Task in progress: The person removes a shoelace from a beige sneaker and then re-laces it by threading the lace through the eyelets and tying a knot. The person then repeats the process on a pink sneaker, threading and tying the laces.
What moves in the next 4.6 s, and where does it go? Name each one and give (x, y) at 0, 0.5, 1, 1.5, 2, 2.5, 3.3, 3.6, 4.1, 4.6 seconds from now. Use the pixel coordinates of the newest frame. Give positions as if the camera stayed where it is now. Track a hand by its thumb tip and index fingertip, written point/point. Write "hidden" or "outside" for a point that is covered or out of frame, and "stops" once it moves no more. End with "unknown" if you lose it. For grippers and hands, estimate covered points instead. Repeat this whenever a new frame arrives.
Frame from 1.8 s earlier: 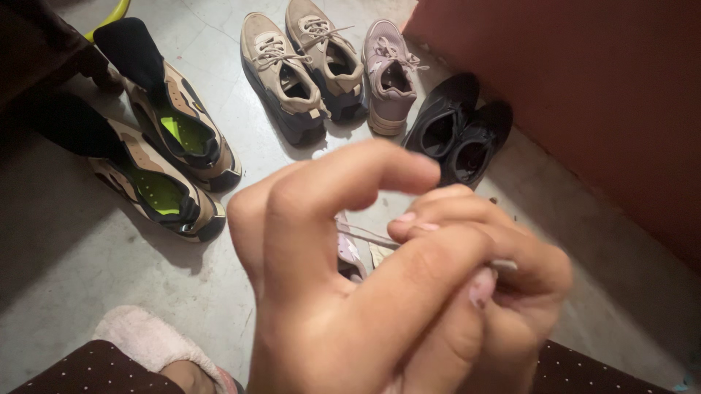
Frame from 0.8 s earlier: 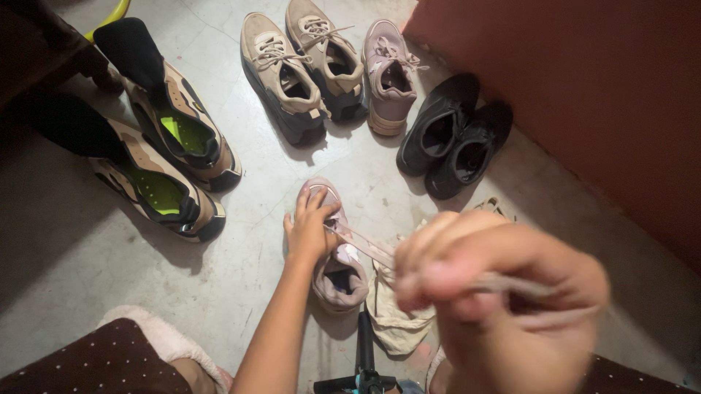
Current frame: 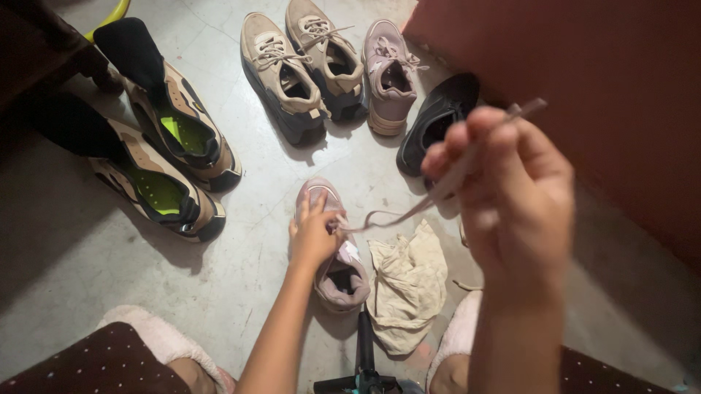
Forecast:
pink sneaker: (334, 250) (332, 245) (332, 245) (333, 248) (333, 248) (331, 249) (325, 249) (324, 249) (326, 247) (316, 254)
pink shoelace: (403, 214) (334, 202) (320, 220) (344, 215) (337, 216) (331, 219) (321, 221) (324, 223) (280, 218) (251, 243)
left hand: (341, 235)/(345, 213) (323, 202)/(320, 196) (199, 145)/(177, 131) (333, 243)/(309, 230) (325, 242)/(312, 234) (323, 247)/(311, 233) (307, 243)/(310, 237) (306, 233)/(305, 234) (157, 172)/(168, 179) outside/(24, 182)
right hand: (513, 146)/(484, 140) (360, 209)/(366, 192) (394, 174)/(390, 195) (516, 134)/(489, 129) (385, 164)/(370, 160) (335, 217)/(348, 213) (318, 232)/(327, 232) (320, 236)/(324, 224) (339, 233)/(342, 209) (339, 239)/(341, 214)

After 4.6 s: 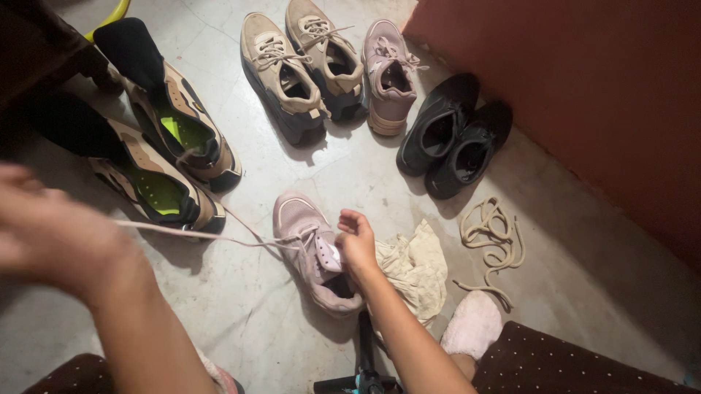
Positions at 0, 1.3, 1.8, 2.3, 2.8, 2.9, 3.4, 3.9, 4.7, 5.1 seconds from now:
pink sneaker: (317, 253) (322, 240) (322, 240) (323, 240) (327, 242) stops
pink shoelace: (252, 242) (277, 235) (285, 211) (253, 252) (279, 236) (279, 236) (281, 235) (284, 235) (341, 211) (350, 210)
left hand: outside/(25, 182) (241, 208)/(243, 220) (179, 130)/(191, 92) (305, 199)/(296, 196) (324, 213)/(323, 202) (328, 217)/(328, 209) (338, 224)/(333, 220) (333, 221)/(330, 217) (324, 230)/(287, 210) (328, 228)/(300, 217)
right hand: (340, 238)/(342, 213) (341, 229)/(341, 221) (338, 231)/(338, 220) (333, 230)/(335, 218) (342, 217)/(338, 215) (342, 217)/(338, 215) (341, 218)/(337, 215) (338, 222)/(335, 215) (481, 135)/(482, 144) (582, 111)/(575, 111)

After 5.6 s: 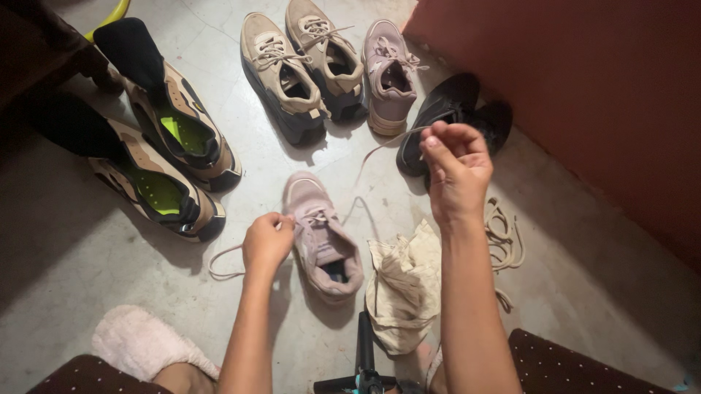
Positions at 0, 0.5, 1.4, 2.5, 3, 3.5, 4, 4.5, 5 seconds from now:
pink shoelace: (321, 219) (311, 209) (305, 208) (305, 208) (308, 208) (308, 208) (308, 209) (288, 228) (252, 251)
left hand: (293, 218)/(287, 223) (303, 217)/(301, 203) (300, 231)/(299, 228) (308, 247)/(291, 218) (313, 244)/(297, 231) (310, 239)/(299, 237) (309, 235)/(297, 234) (224, 165)/(189, 127) (307, 208)/(305, 206)
right hand: (432, 138)/(451, 127) (314, 209)/(317, 181) (312, 240)/(309, 231) (318, 233)/(315, 230) (316, 238)/(314, 230) (313, 238)/(313, 231) (315, 237)/(315, 230) (320, 235)/(339, 197) (324, 230)/(329, 208)

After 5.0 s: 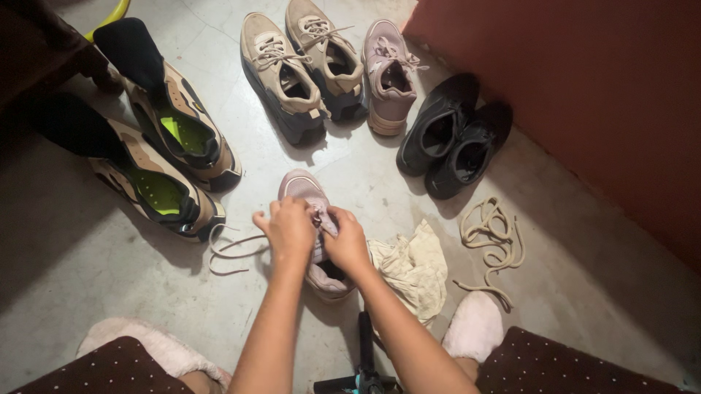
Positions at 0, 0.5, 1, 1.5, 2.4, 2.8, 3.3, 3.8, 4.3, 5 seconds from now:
pink shoelace: (252, 251) (304, 216) (298, 221) (253, 252) (306, 215) (308, 214) (260, 243) (301, 201) (306, 210) (320, 202)
left hand: (307, 207)/(305, 205) (295, 206)/(296, 207) (286, 216)/(285, 219) (307, 222)/(307, 211) (318, 231)/(312, 219) (310, 220)/(301, 220) (320, 216)/(315, 219) (324, 213)/(309, 216) (292, 207)/(280, 216) (321, 221)/(317, 217)

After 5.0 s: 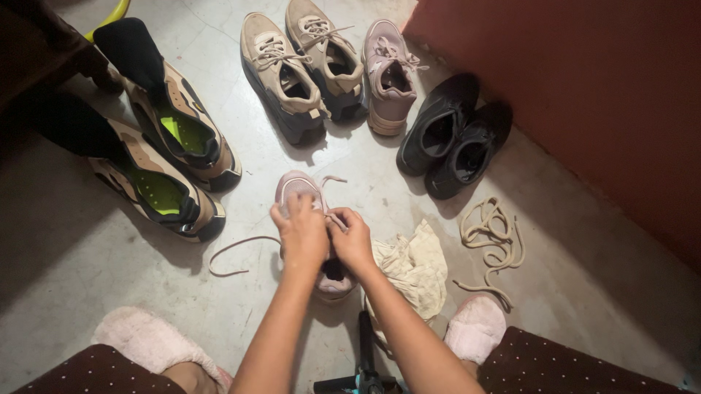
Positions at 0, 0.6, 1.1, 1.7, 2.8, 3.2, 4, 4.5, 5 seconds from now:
pink shoelace: (321, 202) (292, 218) (331, 176) (316, 192) (314, 208) (314, 208) (311, 208) (296, 208) (286, 210)
left hand: (322, 222)/(318, 217) (210, 144)/(225, 156) (318, 171)/(317, 170) (305, 170)/(303, 170) (320, 235)/(315, 230) (323, 234)/(317, 223) (317, 224)/(317, 224) (195, 152)/(195, 159) (144, 134)/(160, 141)
right hand: (329, 221)/(331, 214) (329, 220)/(331, 214) (345, 191)/(340, 187) (330, 188)/(323, 197) (328, 213)/(338, 201) (330, 209)/(336, 201) (325, 236)/(330, 209) (323, 238)/(332, 219) (316, 237)/(328, 216)

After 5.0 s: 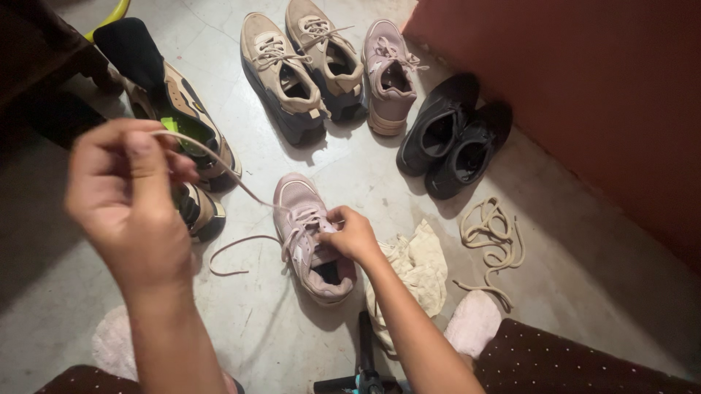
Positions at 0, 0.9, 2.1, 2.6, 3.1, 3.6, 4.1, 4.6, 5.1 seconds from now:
pink shoelace: (287, 211) (307, 224) (295, 230) (302, 221) (297, 227) (296, 229) (297, 226) (307, 224) (309, 222)
left hand: (147, 136)/(162, 144) (293, 237)/(288, 235) (288, 244)/(280, 219) (292, 243)/(285, 220) (291, 242)/(288, 226) (291, 243)/(288, 229) (292, 242)/(288, 228) (295, 241)/(291, 229) (295, 243)/(292, 232)
right hand: (317, 238)/(329, 217) (338, 216)/(332, 205) (307, 237)/(304, 220) (323, 215)/(326, 210) (306, 235)/(304, 227) (301, 237)/(302, 225) (303, 244)/(300, 231) (333, 221)/(342, 206) (335, 212)/(340, 214)

